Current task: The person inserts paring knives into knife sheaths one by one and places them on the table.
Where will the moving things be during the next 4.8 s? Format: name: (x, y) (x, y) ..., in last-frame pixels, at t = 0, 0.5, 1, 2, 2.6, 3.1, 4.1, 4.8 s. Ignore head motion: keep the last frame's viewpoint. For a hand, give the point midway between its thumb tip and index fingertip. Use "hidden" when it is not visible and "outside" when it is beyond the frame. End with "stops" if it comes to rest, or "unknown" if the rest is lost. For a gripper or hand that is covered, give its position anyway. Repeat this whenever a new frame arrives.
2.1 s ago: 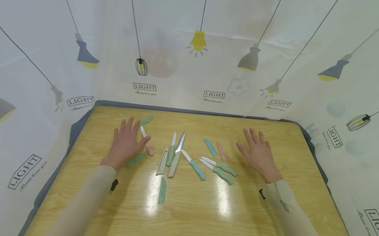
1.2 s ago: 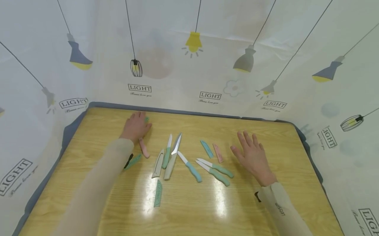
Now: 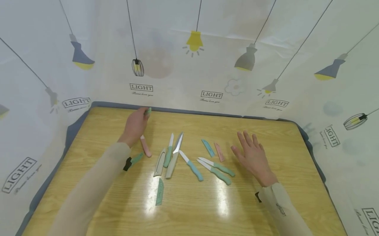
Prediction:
green knife sheath: (148, 112) (151, 125) (154, 139) (164, 151) (164, 153) (166, 152) (169, 150) (172, 150)
green-handled paring knife: (217, 166) (217, 166) (217, 166) (217, 166) (216, 166) (218, 164) (213, 164) (198, 168)
left hand: (151, 113) (153, 119) (155, 130) (166, 141) (166, 142) (167, 141) (169, 140) (172, 140)

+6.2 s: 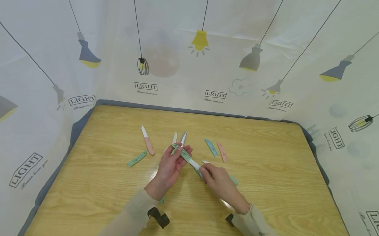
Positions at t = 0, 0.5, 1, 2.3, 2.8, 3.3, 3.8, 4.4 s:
green knife sheath: (182, 153) (184, 153) (188, 154) (191, 155) (212, 148) (237, 146) (246, 147) (246, 150)
green-handled paring knife: (200, 168) (200, 168) (199, 166) (203, 165) (221, 160) (243, 158) (251, 160) (250, 163)
left hand: (182, 144) (184, 144) (187, 144) (190, 146) (179, 142) (165, 139) (153, 137) (150, 136)
right hand: (200, 169) (200, 168) (199, 166) (202, 163) (220, 160) (241, 159) (248, 159) (248, 161)

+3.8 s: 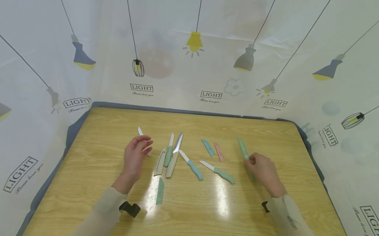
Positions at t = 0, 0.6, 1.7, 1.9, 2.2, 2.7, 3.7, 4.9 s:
beige knife sheath: (160, 163) (160, 163) (162, 161) (161, 160) (161, 159) (160, 156) (149, 153) (144, 154)
pink-handled paring knife: (140, 132) (140, 132) (140, 132) (140, 132) (143, 141) stops
left hand: (150, 138) (147, 137) (166, 154) (165, 156) (163, 155) (160, 156) (155, 148) (149, 149)
right hand: (245, 158) (244, 160) (243, 155) (243, 156) (242, 157) (238, 157) (189, 158) (177, 157)

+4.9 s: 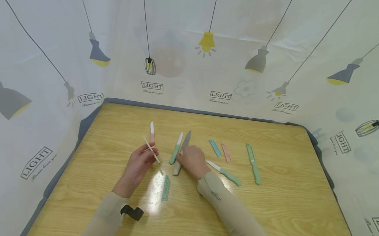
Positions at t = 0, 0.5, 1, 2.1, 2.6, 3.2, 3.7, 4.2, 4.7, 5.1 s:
beige knife sheath: (152, 151) (152, 151) (153, 149) (163, 148) (168, 149) (172, 149) (172, 150) (178, 152) stops
beige-handled steel knife: (182, 152) (185, 157) (197, 156) (217, 167) (211, 173) (210, 173) (210, 174) (207, 172) stops
left hand: (157, 147) (156, 147) (158, 143) (167, 142) (173, 143) (176, 143) (176, 143) (182, 145) (183, 147) (172, 138)
right hand: (184, 156) (188, 160) (199, 159) (217, 167) (212, 172) (210, 173) (211, 173) (207, 170) (204, 170) (203, 170)

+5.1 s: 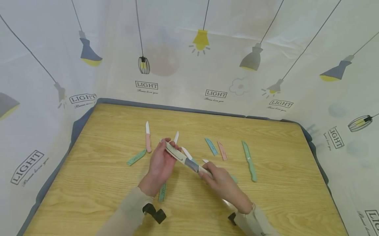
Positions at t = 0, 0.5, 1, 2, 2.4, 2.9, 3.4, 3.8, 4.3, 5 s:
beige knife sheath: (176, 153) (178, 157) (181, 159) (184, 162) (186, 159) (209, 150) (243, 142) (255, 145) (257, 146) (256, 147)
beige-handled steel knife: (201, 170) (199, 170) (198, 170) (198, 170) (202, 169) (224, 163) (251, 159) (260, 160) stops
left hand: (168, 138) (169, 140) (172, 143) (174, 145) (181, 146) (178, 145) (165, 143) (156, 142) (146, 141) (136, 137)
right hand: (200, 169) (199, 168) (198, 168) (196, 168) (201, 168) (221, 161) (246, 158) (255, 159) (259, 163) (258, 160)

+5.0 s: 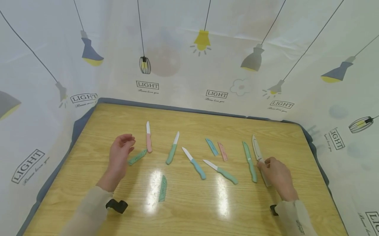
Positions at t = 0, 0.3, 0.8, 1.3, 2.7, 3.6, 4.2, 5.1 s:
green knife sheath: (138, 157) (138, 157) (138, 157) (144, 154) (154, 152) (160, 156) (164, 154) (165, 152)
left hand: (137, 137) (144, 140) (147, 147) (147, 153) (158, 146) (164, 147) (166, 145) (167, 143)
right hand: (259, 161) (260, 157) (258, 155) (256, 156) (237, 160) (222, 169) (220, 170) (222, 167)

